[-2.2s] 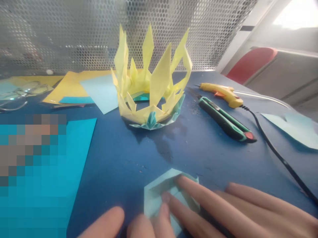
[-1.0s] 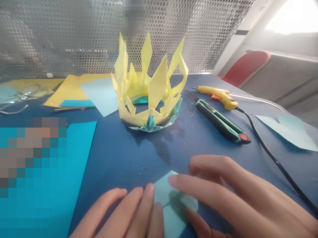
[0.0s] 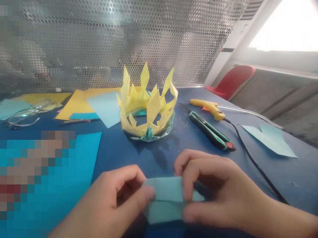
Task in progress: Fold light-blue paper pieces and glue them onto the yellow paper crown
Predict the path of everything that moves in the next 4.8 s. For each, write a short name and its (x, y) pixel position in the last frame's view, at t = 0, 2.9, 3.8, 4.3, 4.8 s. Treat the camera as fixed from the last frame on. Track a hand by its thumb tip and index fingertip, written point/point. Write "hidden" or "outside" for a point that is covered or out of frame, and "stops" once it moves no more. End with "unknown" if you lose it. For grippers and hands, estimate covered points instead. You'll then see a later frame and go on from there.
folded light-blue paper piece: (168, 200) (164, 192) (163, 191) stops
right hand: (177, 212)/(190, 201) (174, 217)/(171, 206) (175, 205)/(179, 206) (171, 186)/(183, 198) (168, 189)/(186, 198)

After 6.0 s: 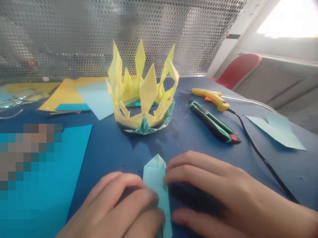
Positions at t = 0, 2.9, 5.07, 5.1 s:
folded light-blue paper piece: (158, 192) (158, 195) (161, 198) (162, 198)
right hand: (173, 208)/(164, 190) (180, 197)/(162, 214) (198, 204)/(175, 215) (199, 206)/(176, 216)

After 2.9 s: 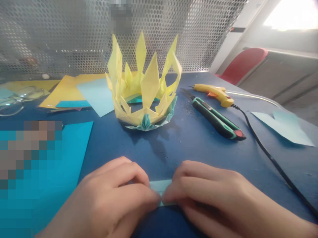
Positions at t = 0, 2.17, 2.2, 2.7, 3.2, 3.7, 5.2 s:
folded light-blue paper piece: (160, 191) (164, 194) (165, 194) (144, 180) (122, 158) (135, 177) hidden
left hand: (146, 191)/(160, 205) (139, 212)/(154, 198) (139, 212)/(154, 198) (147, 185)/(150, 153) (117, 135)/(132, 142) (136, 153)/(140, 134) unknown
right hand: (184, 194)/(165, 210) (202, 201)/(179, 211) (204, 202)/(179, 212) (173, 183)/(161, 188) (125, 161)/(137, 178) unknown

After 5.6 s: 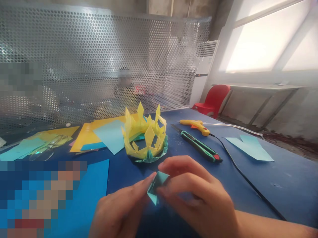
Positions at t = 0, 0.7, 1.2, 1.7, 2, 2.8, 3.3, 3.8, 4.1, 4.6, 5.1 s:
folded light-blue paper piece: (156, 186) (152, 189) (155, 183) (154, 184) (155, 186) (156, 180) (153, 174) (158, 184) (157, 185) (156, 184) (148, 175)
left hand: (150, 197)/(157, 174) (145, 198)/(155, 173) (150, 186)/(154, 174) (150, 189)/(156, 175) (149, 188)/(156, 175) (146, 184)/(153, 174) (150, 176)/(147, 169) (153, 184)/(154, 179) (151, 185)/(154, 175) (152, 182)/(156, 175) (148, 173)/(147, 169)
right hand: (162, 186)/(166, 197) (166, 189)/(150, 191) (163, 184)/(161, 189) (159, 179)/(156, 182) (160, 180)/(155, 183) (159, 180)/(162, 188) (159, 180)/(153, 177) (169, 174)/(164, 186) (166, 176)/(167, 189) (163, 180)/(166, 190) (160, 195)/(150, 187)

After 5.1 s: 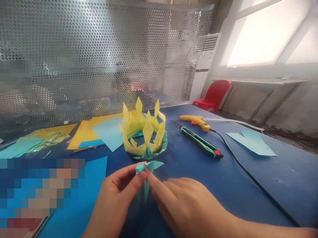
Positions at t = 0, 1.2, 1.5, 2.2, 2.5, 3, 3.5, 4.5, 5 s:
folded light-blue paper piece: (147, 172) (158, 200) (157, 192) (149, 185) (147, 187) (145, 187) (145, 185) (151, 181) (152, 177)
left hand: (147, 170)/(146, 166) (160, 194)/(158, 206) (161, 187)/(155, 205) (151, 181)/(150, 198) (150, 184)/(151, 200) (154, 186)/(145, 199) (159, 188)/(149, 200) (158, 181)/(162, 175) (153, 181)/(158, 170)
right hand: (159, 192)/(149, 184) (158, 213)/(162, 203) (157, 199)/(160, 192) (152, 192)/(158, 188) (156, 188)/(167, 190) (156, 181)/(159, 174) (154, 185)/(144, 173) (158, 169)/(160, 173) (158, 172)/(153, 174)

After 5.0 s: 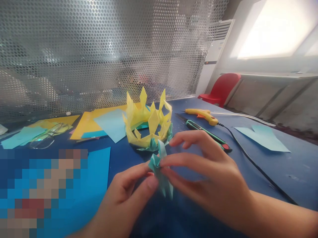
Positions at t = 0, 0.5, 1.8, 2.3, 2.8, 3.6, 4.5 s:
folded light-blue paper piece: (160, 169) (158, 172) (162, 170) (156, 182) (154, 178) (160, 182) (160, 178)
left hand: (162, 173)/(166, 162) (159, 175)/(164, 167) (161, 168)/(162, 182) (172, 188)/(164, 194) (169, 178)/(156, 198) (166, 175)/(154, 205) (156, 167)/(157, 178)
right hand: (166, 164)/(162, 166) (167, 168)/(161, 176) (155, 177)/(153, 170) (159, 170)/(156, 174) (156, 177)/(153, 178) (157, 180)/(160, 185) (160, 178)/(162, 178)

